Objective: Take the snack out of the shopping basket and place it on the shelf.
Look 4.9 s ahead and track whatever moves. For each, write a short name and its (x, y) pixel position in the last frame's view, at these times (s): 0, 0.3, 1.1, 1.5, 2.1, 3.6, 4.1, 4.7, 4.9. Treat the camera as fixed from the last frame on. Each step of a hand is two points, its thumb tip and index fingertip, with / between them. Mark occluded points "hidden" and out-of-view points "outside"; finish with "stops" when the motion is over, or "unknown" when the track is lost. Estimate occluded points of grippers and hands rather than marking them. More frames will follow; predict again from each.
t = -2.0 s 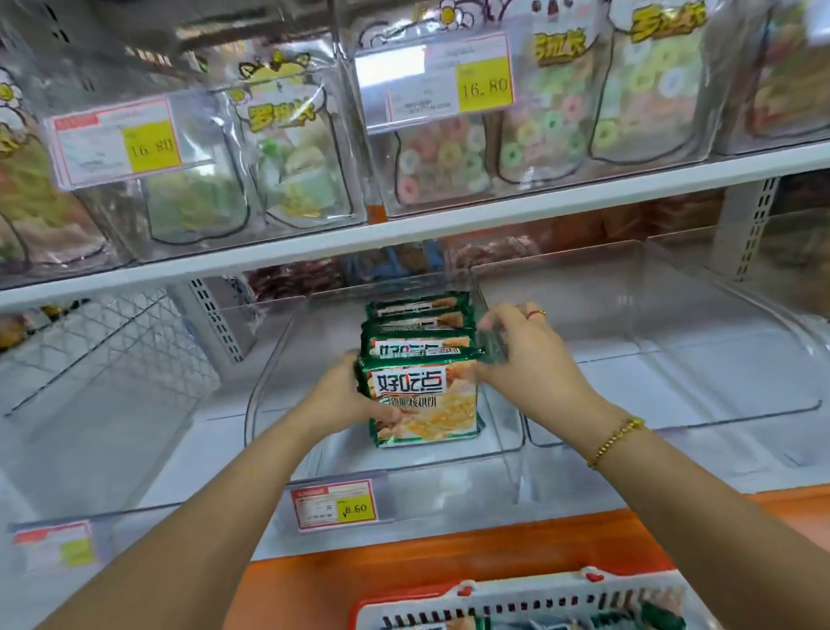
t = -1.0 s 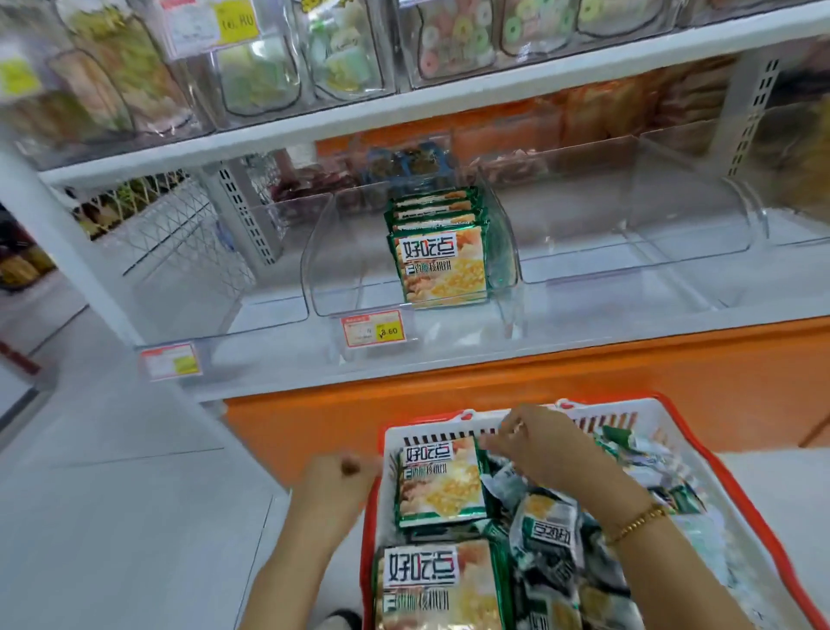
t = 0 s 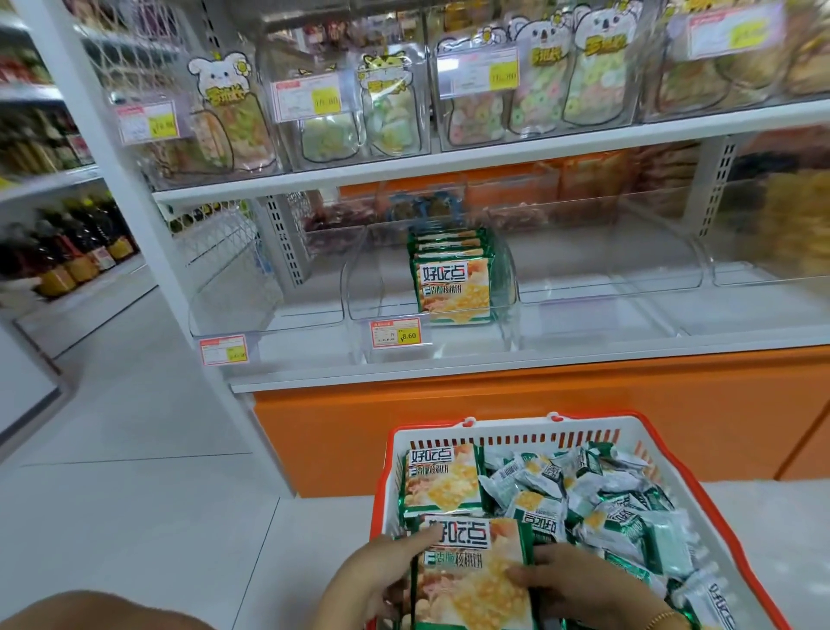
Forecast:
pair of green biscuit packs: (472, 574) (469, 572) (440, 227) (455, 280) (458, 308) stops
pair of green biscuit packs: hidden hidden hidden hidden (460, 523) (480, 590) (488, 587) (421, 346) (370, 269)
left hand: (443, 510)/(395, 534) (476, 558)/(444, 551) (436, 244)/(404, 188) (445, 288)/(432, 245) (429, 264)/(421, 264) (478, 567)/(413, 578) (495, 577)/(430, 551) (394, 403)/(384, 312) (345, 316)/(324, 244)
right hand: (499, 577)/(502, 585) (504, 575)/(499, 577) (517, 245)/(521, 218) (506, 292)/(509, 279) (514, 295)/(512, 295) (510, 585)/(525, 579) (536, 602)/(514, 578) (448, 411)/(444, 355) (416, 314)/(430, 261)

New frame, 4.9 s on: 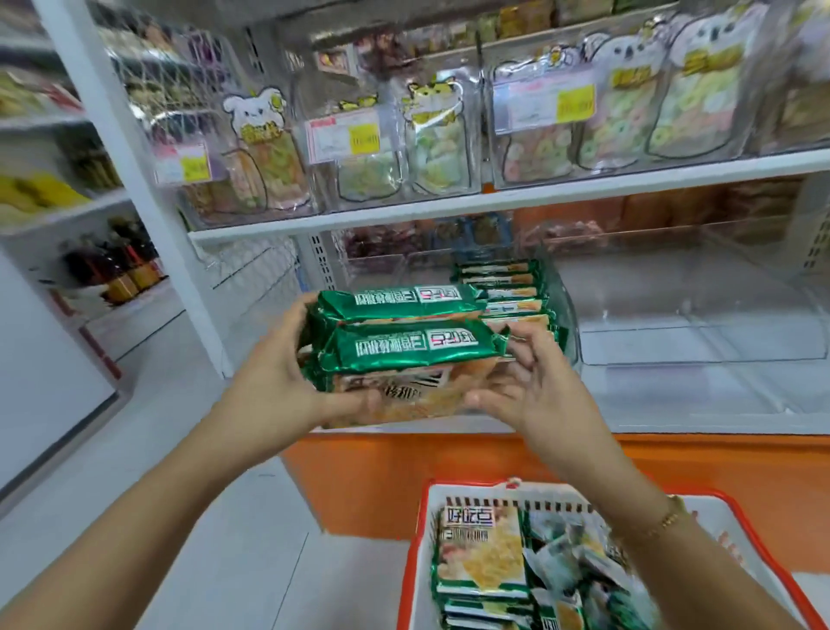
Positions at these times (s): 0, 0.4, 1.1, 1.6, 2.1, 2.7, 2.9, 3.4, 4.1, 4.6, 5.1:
pair of green biscuit packs: (409, 357) (316, 303) (365, 310) (361, 317) stops
pair of green biscuit packs: (481, 548) (481, 548) (481, 548) (481, 548) (482, 548) (494, 583) (492, 585) (501, 587) (475, 560) (441, 419) (346, 291)
left hand: (378, 402)/(357, 321) (315, 325)/(282, 283) (353, 323)/(354, 299) (354, 292)/(361, 298) (464, 557)/(456, 532) (483, 589)/(471, 594) (492, 577)/(471, 584) (506, 558)/(463, 570) (474, 578)/(446, 526) (436, 469)/(400, 357) (332, 329)/(304, 263)
right hand: (462, 399)/(482, 336) (512, 316)/(520, 301) (511, 318)/(512, 320) (509, 325)/(502, 322) (495, 566)/(506, 531) (518, 593)/(530, 597) (519, 593)/(530, 594) (525, 587)/(534, 583) (498, 597)/(491, 547) (458, 485)/(467, 425) (372, 331)/(393, 257)

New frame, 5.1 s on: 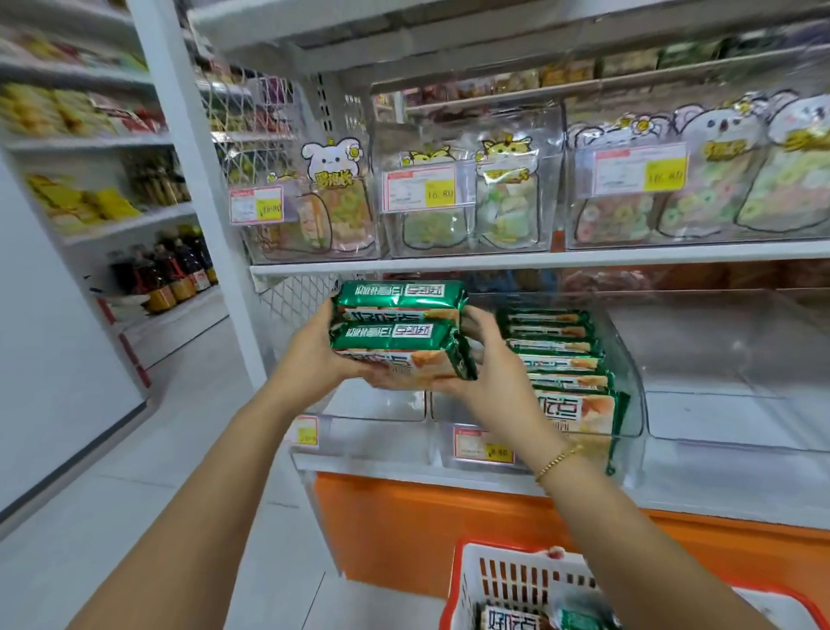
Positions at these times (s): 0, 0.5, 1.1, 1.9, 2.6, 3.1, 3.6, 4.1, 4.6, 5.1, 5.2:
pair of green biscuit packs: (399, 335) (337, 349) (399, 376) (401, 379) (390, 365) stops
green biscuit pack: hidden hidden hidden (483, 587) (483, 587) outside outside outside (426, 582) (380, 573) (376, 573)
left hand: (387, 376)/(363, 306) (319, 369)/(303, 325) (381, 390)/(370, 354) (376, 372)/(356, 343) outside outside outside outside (425, 569)/(420, 530) (384, 567)/(376, 536) (384, 569)/(375, 539)
right hand: (428, 382)/(454, 307) (357, 366)/(373, 315) (422, 360)/(426, 329) (433, 393)/(425, 374) outside outside outside outside outside/(505, 616) outside outside

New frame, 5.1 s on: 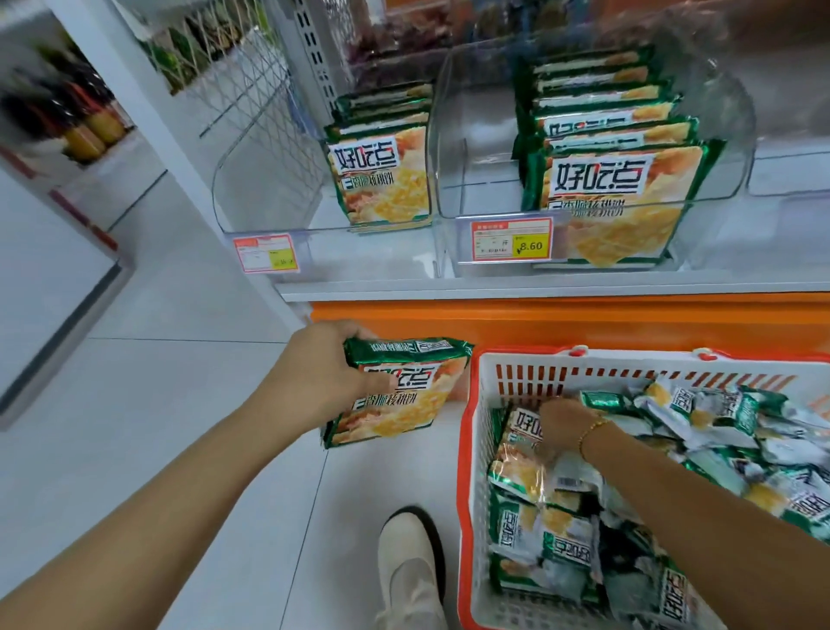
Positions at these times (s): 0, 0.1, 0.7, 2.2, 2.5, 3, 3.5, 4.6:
green biscuit pack: (396, 390) (390, 390) (416, 341) (340, 186) (373, 213) (366, 222) stops
green biscuit pack: (529, 455) (528, 455) (537, 411) (337, 134) (356, 162) (362, 166) stops
left hand: (400, 384)/(386, 354) (399, 385)/(385, 357) (406, 338)/(389, 301) (317, 201)/(316, 180) (337, 200)/(313, 174) (380, 170)/(383, 171) (487, 456)/(473, 399) (513, 457)/(474, 392)
right hand: (532, 449)/(541, 420) (534, 455)/(548, 442) (545, 423)/(520, 383) (336, 181)/(335, 142) (362, 204)/(376, 169) (437, 217)/(458, 232) (540, 438)/(513, 422) (539, 460)/(522, 430)

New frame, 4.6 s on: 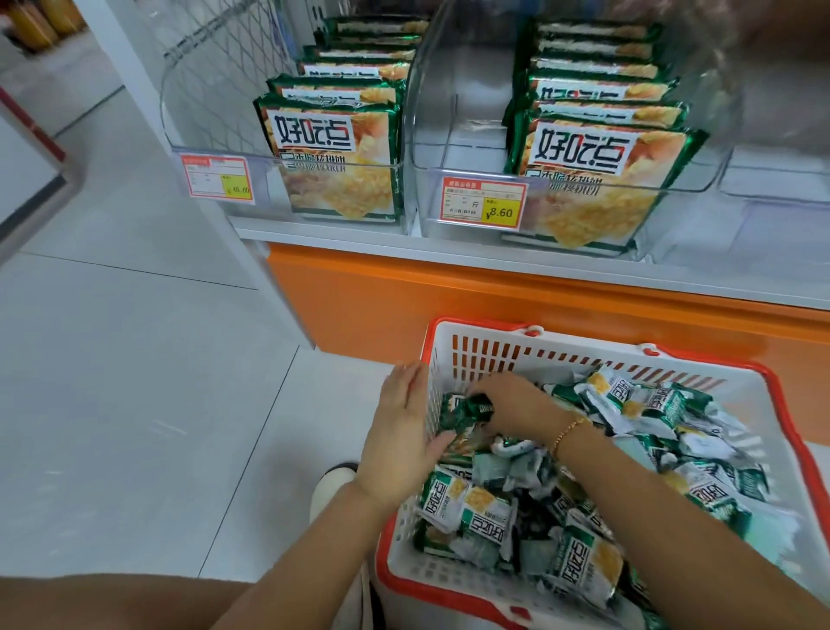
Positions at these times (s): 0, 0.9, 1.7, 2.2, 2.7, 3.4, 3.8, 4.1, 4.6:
green biscuit pack: (467, 418) (374, 393) (390, 372) (432, 331) (565, 278) (511, 233) outside outside outside
green biscuit pack: hidden (466, 509) (467, 508) (506, 386) (577, 328) (490, 234) outside (430, 32) (427, 79)
left hand: (453, 422)/(425, 356) (373, 402)/(361, 363) (387, 377)/(375, 342) (434, 356)/(435, 308) (419, 142)/(479, 232) (387, 155)/(417, 174) outside (441, 97)/outside (403, 121)/(348, 5)
right hand: (478, 429)/(467, 399) (454, 499)/(458, 452) (472, 498)/(473, 467) (512, 384)/(499, 330) (585, 212)/(541, 219) (532, 210)/(550, 105) (518, 65)/outside (438, 93)/outside (437, 85)/(455, 97)

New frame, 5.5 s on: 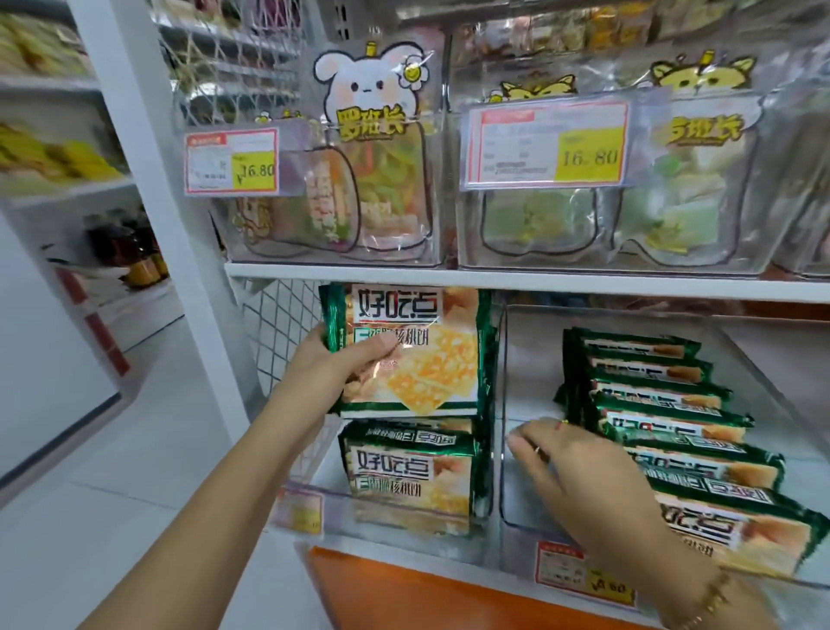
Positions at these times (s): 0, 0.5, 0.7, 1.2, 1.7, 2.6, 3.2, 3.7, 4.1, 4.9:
green biscuit pack: (415, 346) (446, 312) (447, 299) (447, 305) (447, 308) (453, 299) (453, 299) hidden hidden hidden
green biscuit pack: (406, 351) (442, 317) (444, 303) (444, 310) (444, 314) (447, 393) (426, 363) (440, 317) (432, 316) (441, 307)
left hand: (394, 343)/(376, 333) (446, 287)/(410, 272) (445, 280)/(423, 263) (443, 335)/(413, 292) (428, 340)/(409, 327) (422, 466)/(402, 463) (409, 383)/(402, 327) (423, 291)/(418, 316) (412, 316)/(416, 302) (425, 340)/(414, 309)
right hand: (511, 427)/(506, 442) (495, 478)/(498, 380) (493, 486)/(494, 383) (493, 484)/(494, 387) (497, 472)/(495, 407) outside (495, 347)/(493, 327) (471, 291)/(496, 306) (450, 322)/(480, 276) (470, 328)/(490, 283)

